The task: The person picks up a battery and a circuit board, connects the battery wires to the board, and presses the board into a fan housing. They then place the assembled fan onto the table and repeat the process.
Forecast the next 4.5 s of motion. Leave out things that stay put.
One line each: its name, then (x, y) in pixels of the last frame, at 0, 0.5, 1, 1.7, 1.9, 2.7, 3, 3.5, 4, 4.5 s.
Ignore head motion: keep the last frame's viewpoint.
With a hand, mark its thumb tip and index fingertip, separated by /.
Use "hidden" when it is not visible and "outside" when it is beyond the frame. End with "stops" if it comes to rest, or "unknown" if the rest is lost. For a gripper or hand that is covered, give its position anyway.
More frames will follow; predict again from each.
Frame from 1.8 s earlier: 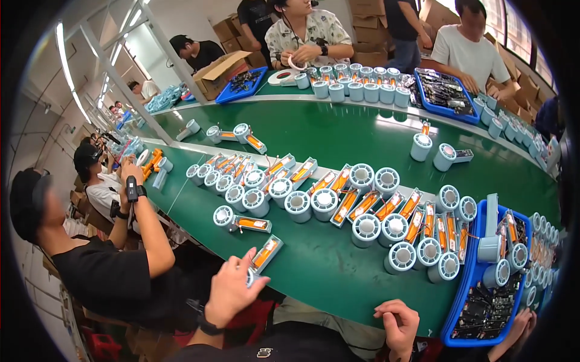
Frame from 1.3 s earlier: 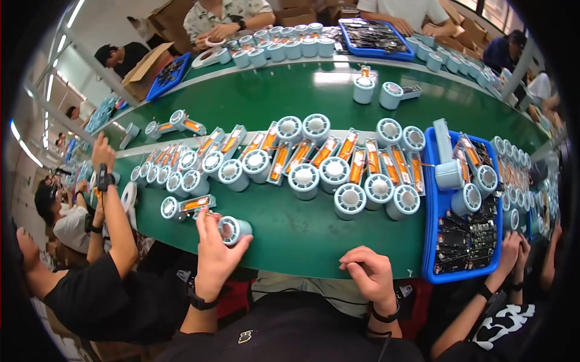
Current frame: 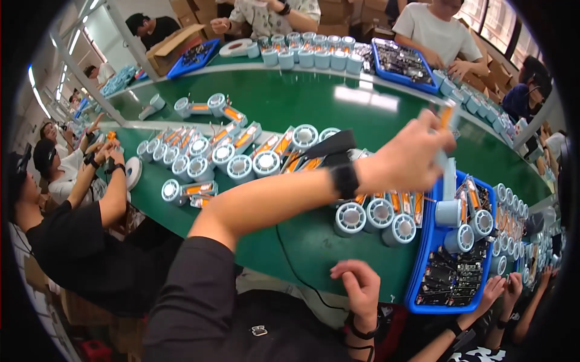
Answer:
light blue fan housing with orange battery: (444, 136) (305, 318) (313, 238) (309, 244) (309, 244) (311, 238) (314, 246) (314, 242) stops
small black circuit board: hidden hidden hidden hidden hidden (267, 268) (280, 268) (299, 268) (298, 257) (302, 250)
left hand: (434, 173)/(444, 151) (274, 330)/(301, 325) (277, 268)/(287, 254) (274, 267)/(278, 264) (275, 268)/(278, 265) (287, 269)/(291, 255) (308, 268)/(317, 257) (306, 268)/(306, 259) (308, 261)/(302, 246) (306, 254)/(306, 240)
right hand: (341, 275)/(336, 264) (352, 319)/(320, 296) (313, 270)/(332, 251) (444, 258)/(447, 246) (453, 256)/(456, 246) (307, 276)/(319, 278) (317, 270)/(318, 268) (328, 254)/(330, 251) (310, 252)/(314, 247) (313, 252)/(310, 244)

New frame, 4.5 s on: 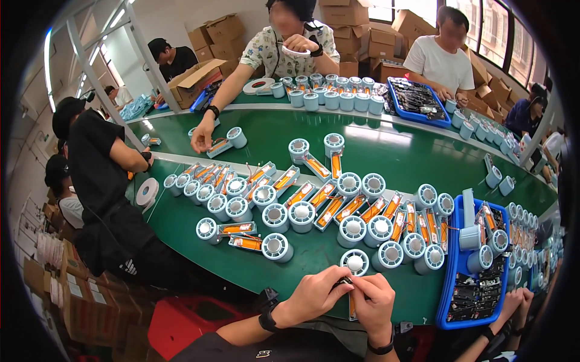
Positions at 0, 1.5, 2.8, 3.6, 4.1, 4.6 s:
small black circuit board: (343, 283) (341, 284) (339, 280) (330, 278) (324, 276) (332, 282)
left hand: (347, 287)/(346, 274) (345, 289)/(353, 280) (342, 284)/(348, 272) (339, 286)/(347, 280) (334, 282)/(341, 263) (329, 289)/(344, 276)

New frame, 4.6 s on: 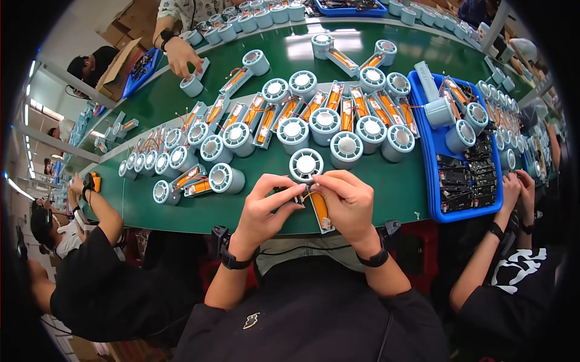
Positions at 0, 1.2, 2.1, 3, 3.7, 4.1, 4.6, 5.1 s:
bunch of three light blue fan housings: hidden (294, 62) (294, 62) (294, 62) (386, 55) (372, 61) (384, 53) (352, 38)
left hand: (297, 205)/(304, 185) (303, 208)/(305, 186) (295, 202)/(301, 189) (305, 206)/(314, 189) (301, 205)/(314, 190) (303, 204)/(316, 191) (301, 206)/(315, 193) (304, 203)/(318, 189)
right hand: (316, 187)/(314, 178) (312, 196)/(309, 192) (305, 202)/(301, 195) (390, 35)/(391, 35) (386, 52)/(388, 52) (361, 70)/(357, 62) (359, 60)/(367, 65) (346, 40)/(355, 41)

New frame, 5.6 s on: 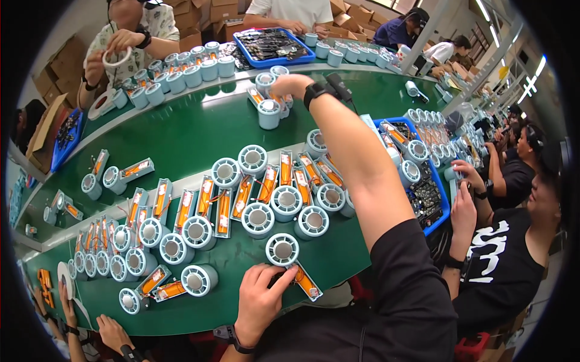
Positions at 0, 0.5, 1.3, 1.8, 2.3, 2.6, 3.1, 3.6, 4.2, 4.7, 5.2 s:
light blue fan housing with orange battery: (291, 262) (291, 262) (291, 262) (291, 262) (291, 262) (291, 262) (291, 262) (291, 262) (290, 257) (257, 254) (267, 249)
small black circuit board: hidden hidden hidden hidden hidden hidden hidden (258, 271) (274, 281) (254, 286) (267, 278)
bunch of three light blue fan housings: (271, 93) (272, 98) (249, 87) (120, 202) (91, 310) (98, 300) (89, 292) (108, 304) (108, 304) hidden hidden
left hand: (283, 284)/(296, 270) (288, 279)/(300, 262) (285, 277)/(296, 263) (302, 273)/(310, 259) (300, 274)/(302, 257) (298, 269)/(301, 253) (254, 276)/(260, 261) (260, 274)/(260, 257) (275, 287)/(279, 268) (266, 282)/(259, 267) (266, 282)/(263, 265)
right hand: (276, 106)/(276, 101) (284, 97)/(294, 91) (236, 100)/(255, 92) (128, 235)/(131, 192) (113, 337)/(101, 307) (117, 318)/(106, 294) (96, 322)/(89, 294) (309, 270)/(301, 262) (296, 269)/(292, 261) (280, 275)/(279, 269) (283, 274)/(284, 270)

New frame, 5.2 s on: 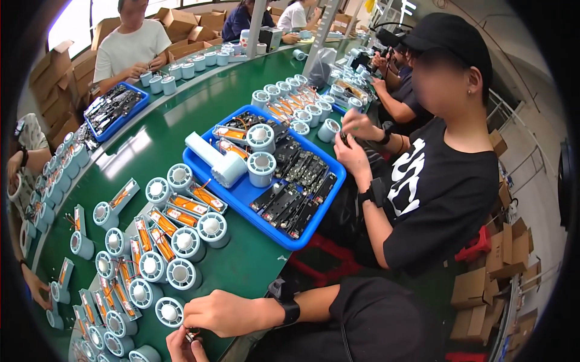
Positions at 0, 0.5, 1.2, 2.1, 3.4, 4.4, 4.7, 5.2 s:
light blue fan housing with orange battery: (173, 313) (174, 315) (175, 314) (175, 315) (194, 317) (189, 315) stops
small black circuit board: (192, 336) (194, 337) (193, 336) (199, 334) (206, 312) (200, 307) (207, 305) (213, 305)
left hand: (194, 340)/(181, 326) (197, 341)/(182, 329) (195, 339)/(185, 328) (200, 340)/(192, 331) (202, 321)/(198, 319) (189, 322)/(189, 317) (198, 324)/(193, 313) (199, 324)/(196, 318)
right hand: (197, 329)/(196, 325) (199, 331)/(199, 326) (194, 329)/(199, 322) (195, 326)/(200, 319) (220, 313)/(217, 302) (207, 313)/(201, 302) (220, 313)/(207, 300) (219, 310)/(205, 296)

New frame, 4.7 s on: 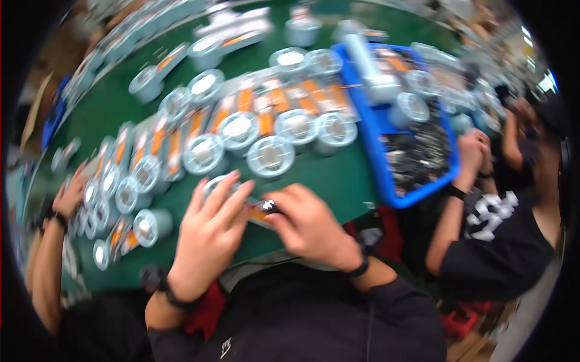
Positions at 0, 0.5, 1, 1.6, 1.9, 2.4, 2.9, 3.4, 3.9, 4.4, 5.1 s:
light blue fan housing with orange battery: (240, 201) (240, 208) (235, 204) (242, 210) (213, 148) (197, 5) (179, 44) hidden hidden hidden hidden
small black circuit board: (268, 207) (275, 211) (262, 207) (273, 213) (258, 152) (213, 60) (201, 35) hidden hidden hidden hidden
pair of light blue fan housings: (184, 63) (184, 63) (184, 63) (184, 63) (184, 63) (184, 63) (184, 63) (324, 13) (359, 9) (358, 14) outside
left hand: (239, 221)/(242, 207) (240, 222)/(242, 213) (246, 221)/(245, 214) (244, 220)/(243, 221) (198, 170)/(205, 168) (181, 22)/(181, 20) (213, 63)/(226, 44) (249, 36)/(276, 16) (312, 42)/(312, 23) (298, 51)/(306, 26) (301, 34)/(291, 13)
right hand: (271, 221)/(267, 201) (271, 217)/(268, 196) (280, 212)/(264, 195) (275, 217)/(260, 196) (278, 228)/(268, 186) (255, 220)/(252, 209) (255, 228)/(254, 225) (253, 239)/(254, 237) (250, 236)/(256, 234) (251, 236)/(262, 236) (254, 237)/(261, 236)

